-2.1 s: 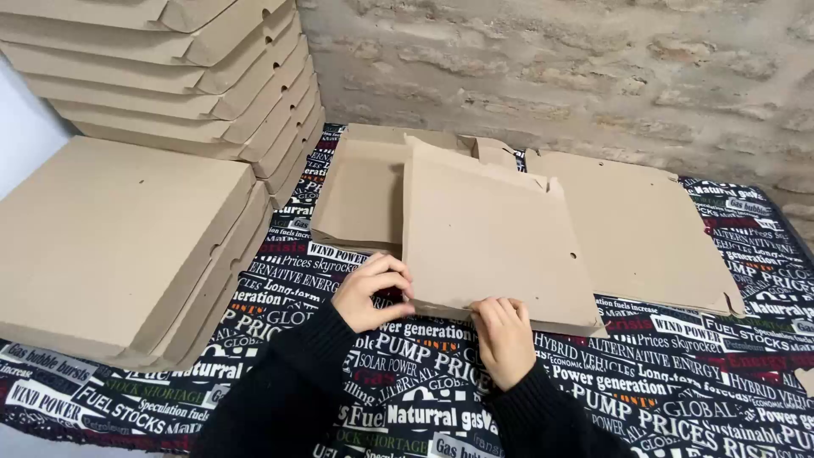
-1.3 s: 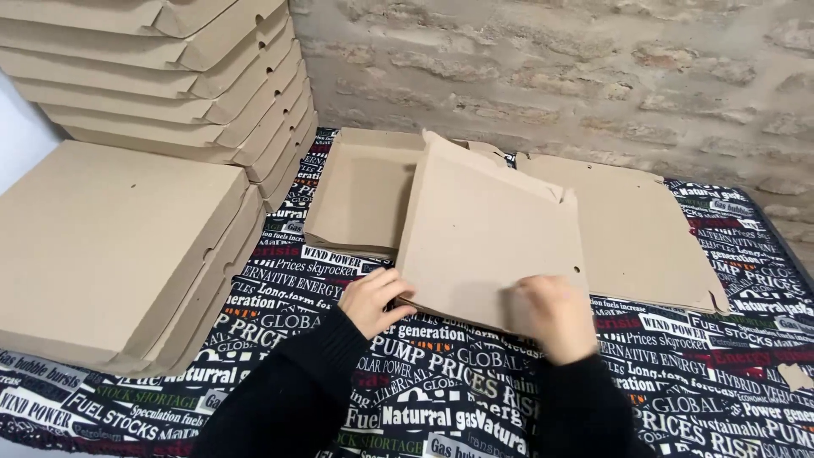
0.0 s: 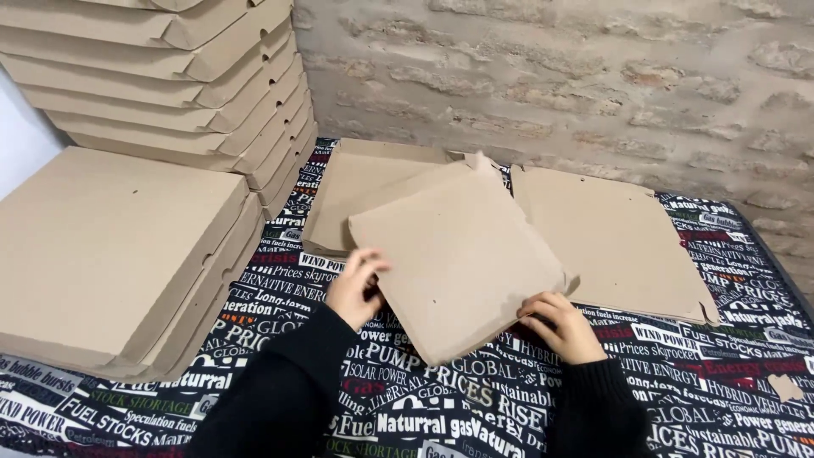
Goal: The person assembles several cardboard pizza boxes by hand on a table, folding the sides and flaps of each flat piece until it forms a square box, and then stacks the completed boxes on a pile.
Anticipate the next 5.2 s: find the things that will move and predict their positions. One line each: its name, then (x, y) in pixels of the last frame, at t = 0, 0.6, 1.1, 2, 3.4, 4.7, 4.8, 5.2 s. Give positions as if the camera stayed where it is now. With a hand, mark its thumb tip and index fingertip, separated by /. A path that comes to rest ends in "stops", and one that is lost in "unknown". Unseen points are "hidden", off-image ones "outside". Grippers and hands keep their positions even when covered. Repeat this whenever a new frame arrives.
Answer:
cardboard pizza box lid: (458, 258) (485, 236) (487, 237) (466, 251) (494, 246) (472, 241) (481, 242) (488, 242)
left hand: (379, 295)/(385, 266) (411, 299)/(413, 301) (409, 299)/(407, 299) (391, 291)/(393, 275) (410, 293)/(405, 293) (432, 335)/(430, 330) (427, 321)/(420, 318) (428, 314)/(422, 315)
right hand: (524, 320)/(521, 318) (525, 305)/(529, 305) (509, 312)/(509, 312) (552, 311)/(530, 297) (495, 316)/(490, 313) (499, 316)/(505, 308) (507, 311)/(507, 307) (497, 314)/(496, 314)

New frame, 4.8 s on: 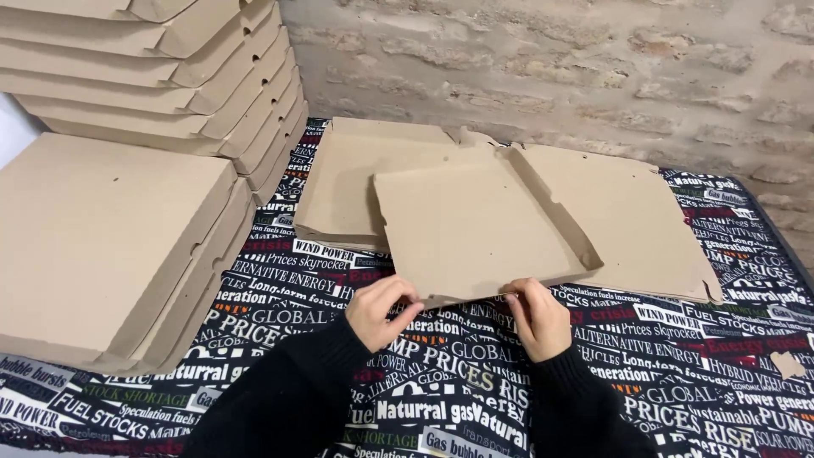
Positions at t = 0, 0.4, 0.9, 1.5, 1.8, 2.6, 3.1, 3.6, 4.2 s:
cardboard pizza box lid: (478, 226) (485, 227) (479, 216) (604, 223) (666, 205) (436, 190) (439, 227) stops
cardboard pizza box base: (354, 178) (354, 178) (354, 178) (389, 186) (394, 199) (394, 270) (328, 234) hidden hidden
left hand: (423, 309)/(416, 306) (424, 303)/(418, 304) (419, 295)/(411, 291) (340, 244)/(322, 201) (331, 264)/(323, 264) (368, 302)/(357, 267) (363, 295)/(332, 243) (359, 298)/(356, 258) (362, 284)/(341, 252)
right hand: (506, 297)/(506, 293) (495, 301)/(494, 301) (533, 279)/(605, 265) (654, 281)/(643, 291) (678, 266)/(717, 253) (439, 227)/(440, 197) (424, 298)/(400, 265) (513, 297)/(505, 281) (525, 281)/(534, 269)

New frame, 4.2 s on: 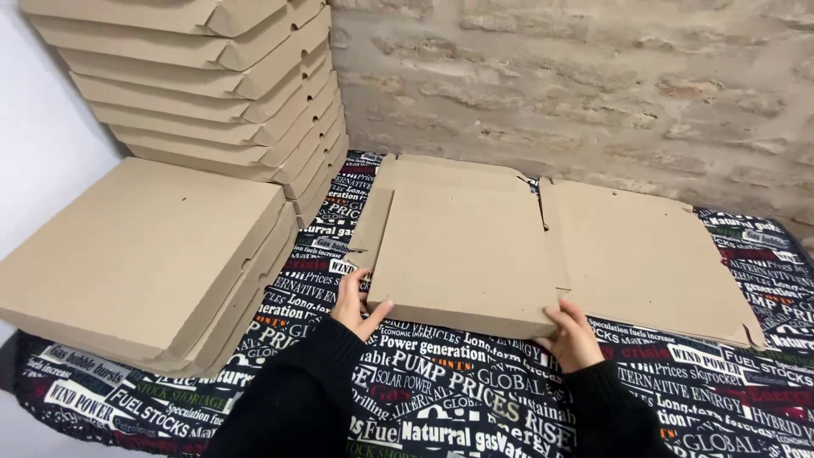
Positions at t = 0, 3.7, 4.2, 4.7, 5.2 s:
cardboard pizza box base: (452, 181) (437, 217) (453, 126) (503, 215) (504, 257)
left hand: (391, 304)/(372, 272) (434, 274)/(449, 258) (366, 187)/(382, 168) (417, 230)/(402, 218) (410, 283)/(404, 256)
right hand: (550, 311)/(560, 300) (510, 334)/(506, 321) (473, 321)/(480, 285) (496, 320)/(484, 304) (492, 320)/(488, 318)

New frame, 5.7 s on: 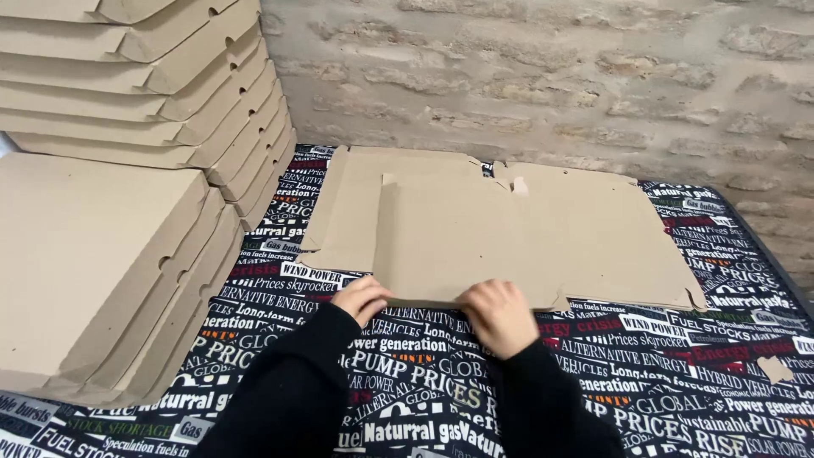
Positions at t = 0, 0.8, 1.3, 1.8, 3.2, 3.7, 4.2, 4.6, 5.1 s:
cardboard pizza box base: (468, 244) (442, 241) (433, 237) (394, 274) (433, 260) (424, 240) (438, 246) (444, 244) (445, 239)
left hand: (385, 303)/(392, 299) (343, 268)/(343, 268) (390, 311)/(385, 306) (444, 361)/(440, 355) (389, 326)/(404, 317) (400, 321)/(405, 287) (351, 296)/(364, 265) (381, 307)/(369, 302) (372, 293)/(364, 292)
right hand: (469, 307)/(465, 304) (498, 333)/(491, 317) (514, 302)/(500, 273) (468, 311)/(472, 280) (509, 292)/(520, 259) (453, 332)/(455, 332) (515, 318)/(513, 319) (501, 302)/(509, 312) (507, 313)/(505, 310)

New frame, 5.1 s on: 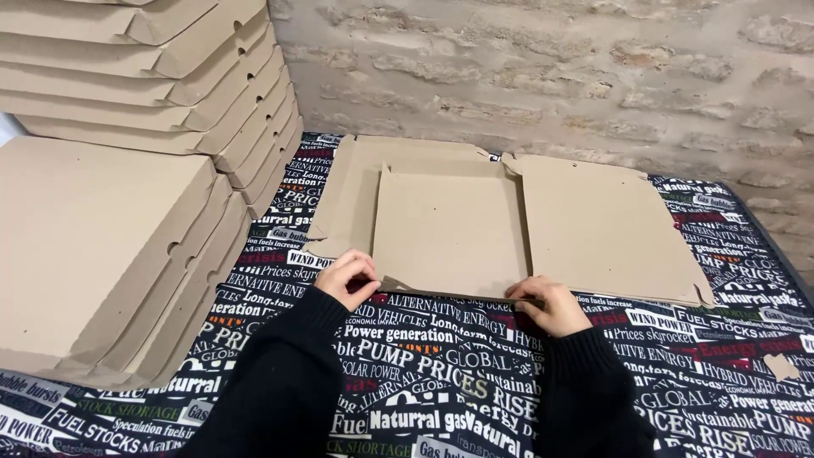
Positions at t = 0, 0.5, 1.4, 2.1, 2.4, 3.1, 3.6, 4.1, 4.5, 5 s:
cardboard pizza box base: (453, 230) (452, 222) (410, 195) (354, 174) stops
cardboard pizza box lid: (604, 229) (604, 229) (604, 229) (604, 229) (604, 229) (600, 222) (663, 162) (546, 74) (477, 167) (459, 216)
left hand: (378, 284)/(371, 282) (395, 296)/(392, 288) (464, 273)/(455, 246) (533, 283)/(535, 259) (550, 287)/(552, 261) (558, 287)/(544, 263) (544, 182)/(558, 173) (384, 159)/(365, 138) (354, 253)/(338, 241) (373, 263)/(360, 232)
right hand: (514, 306)/(512, 303) (519, 282)/(536, 254) (636, 272)/(632, 294) (636, 276)/(629, 290) (630, 278)/(622, 290) (624, 279)/(617, 289) (611, 273)/(602, 280) (550, 264)/(635, 249) (516, 286)/(512, 270) (499, 282)/(515, 285)

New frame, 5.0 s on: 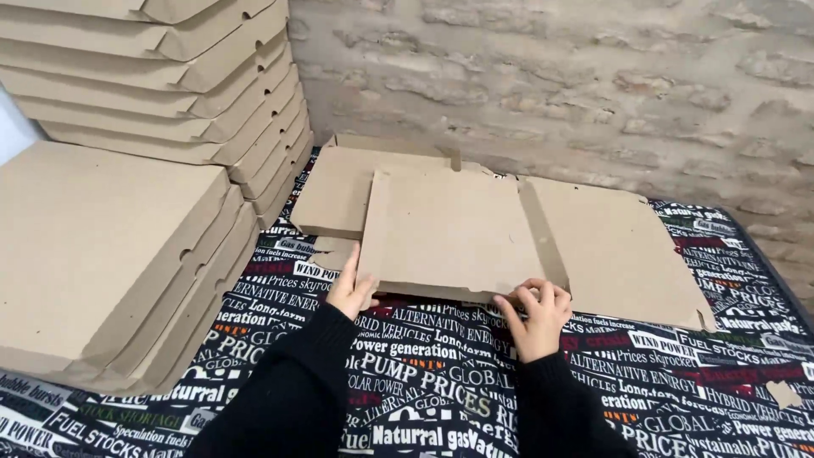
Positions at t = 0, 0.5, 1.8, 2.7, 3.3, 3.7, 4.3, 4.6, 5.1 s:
cardboard pizza box lid: (458, 233) (462, 228) (477, 244) (485, 249) (461, 262) (461, 249) (479, 242) (485, 243) (469, 244)
left hand: (372, 277)/(360, 246) (384, 284)/(383, 279) (409, 307)/(407, 306) (407, 307)/(412, 291) (357, 270)/(366, 252) (415, 318)/(420, 300) (406, 301)/(405, 302) (403, 298)/(398, 299) (392, 305)/(391, 268)
right hand: (495, 300)/(512, 303) (503, 297)/(509, 297) (476, 310)/(478, 317) (465, 321)/(468, 323) (565, 316)/(547, 278) (519, 310)/(518, 307) (513, 302)/(516, 301) (486, 315)/(488, 313) (519, 308)/(511, 300)

